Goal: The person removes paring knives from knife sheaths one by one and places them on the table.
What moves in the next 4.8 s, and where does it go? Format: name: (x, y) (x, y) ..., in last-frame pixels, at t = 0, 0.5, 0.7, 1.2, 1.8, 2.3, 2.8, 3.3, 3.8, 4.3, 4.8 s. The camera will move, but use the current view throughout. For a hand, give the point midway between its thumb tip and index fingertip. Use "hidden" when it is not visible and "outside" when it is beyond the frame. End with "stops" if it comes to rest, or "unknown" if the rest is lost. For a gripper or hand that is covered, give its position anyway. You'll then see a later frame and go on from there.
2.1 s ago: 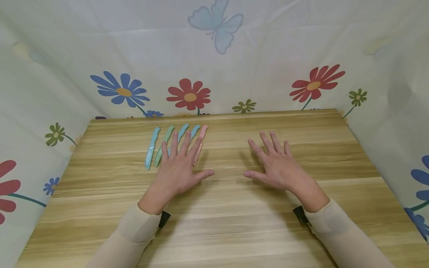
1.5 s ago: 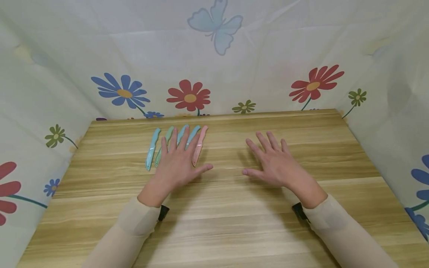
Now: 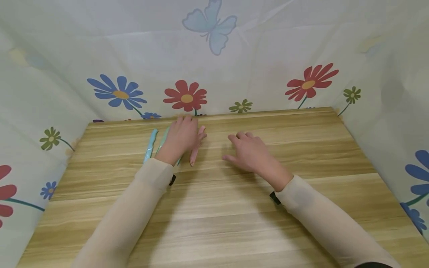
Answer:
pink paring knife: (200, 135) (200, 135) (200, 135) (199, 144) (203, 145) (205, 144) (207, 141) (208, 136) (212, 130) (215, 131) (215, 135)
pink knife sheath: (194, 156) (194, 156) (194, 156) (193, 156) (200, 155) (203, 153) (206, 150) (209, 147) (217, 142) (223, 142) (229, 141)
left hand: (198, 130) (198, 127) (198, 128) (198, 128) (198, 128) (198, 128) (198, 129) (197, 126) (200, 120) (200, 121) (198, 130)
right hand: (222, 146) (212, 149) (207, 151) (202, 154) (198, 160) (202, 158) (202, 155) (207, 154) (216, 150) (223, 147) (230, 145)

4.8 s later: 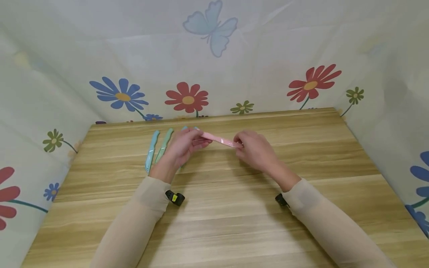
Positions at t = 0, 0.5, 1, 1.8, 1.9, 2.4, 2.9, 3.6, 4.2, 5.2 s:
pink paring knife: (216, 138) (218, 145) (217, 149) (216, 148) (216, 148) (215, 148) (215, 150) (216, 151) (218, 155) (220, 158)
pink knife sheath: (231, 143) (234, 146) (235, 148) (235, 147) (235, 147) (234, 148) (232, 149) (232, 151) (231, 154) (229, 158)
left hand: (200, 131) (202, 142) (203, 148) (199, 140) (199, 138) (211, 145) (212, 150) (211, 152) (214, 155) (215, 158)
right hand: (231, 146) (235, 147) (238, 150) (237, 149) (237, 149) (236, 149) (234, 151) (234, 151) (227, 153) (227, 158)

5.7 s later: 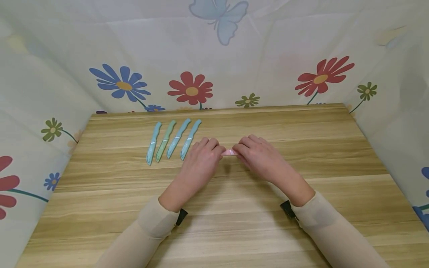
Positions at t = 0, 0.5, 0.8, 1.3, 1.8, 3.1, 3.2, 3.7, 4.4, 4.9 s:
pink knife sheath: (233, 153) (233, 153) (233, 153) (234, 152) (236, 151) (238, 150) stops

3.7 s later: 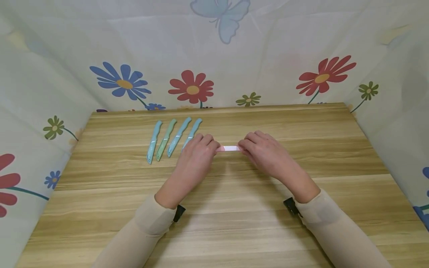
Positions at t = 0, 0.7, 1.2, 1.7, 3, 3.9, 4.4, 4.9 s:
pink paring knife: (223, 149) (221, 149) (220, 148) (220, 148) (218, 141) (249, 135) (265, 137) (269, 137)
pink knife sheath: (240, 148) (241, 148) (242, 148) (243, 147) (259, 138) (281, 135) (284, 139) (284, 151)
left hand: (216, 148) (215, 148) (214, 148) (214, 147) (210, 141) (241, 138) (256, 139) (260, 141)
right hand: (235, 149) (236, 148) (237, 148) (238, 147) (253, 139) (272, 135) (278, 140) (277, 147)

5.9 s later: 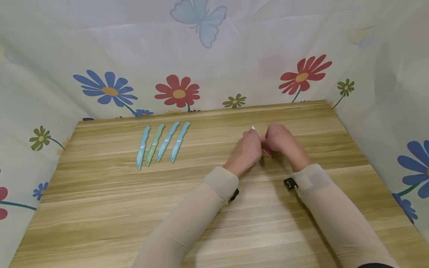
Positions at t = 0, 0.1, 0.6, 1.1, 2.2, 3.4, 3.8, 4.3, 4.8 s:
pink paring knife: (255, 132) (254, 132) (252, 145) (243, 147) stops
blue paring knife with sheath: hidden hidden hidden hidden (176, 151) (182, 147) (187, 144) (188, 144) (192, 139)
left hand: (250, 139) (250, 140) (246, 143) (225, 135) (182, 125) (180, 129) (180, 130) (180, 131) (179, 122)
right hand: (260, 142) (261, 143) (261, 140) (246, 132) (206, 153) (199, 154) (193, 160) (195, 160) (199, 154)

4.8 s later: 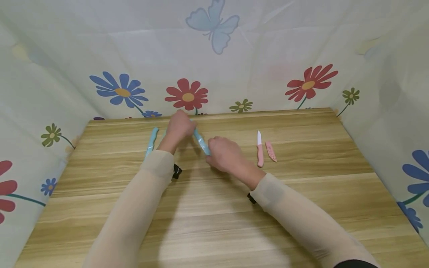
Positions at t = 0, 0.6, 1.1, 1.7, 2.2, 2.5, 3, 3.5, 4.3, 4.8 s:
blue paring knife with sheath: (200, 140) (204, 135) (210, 137) (216, 143) (220, 143) stops
left hand: (187, 124) (186, 120) (189, 128) (194, 137) (198, 141) (199, 141) (196, 138) (202, 137) (212, 142) (213, 143)
right hand: (207, 155) (214, 149) (224, 145) (229, 145) (232, 144) stops

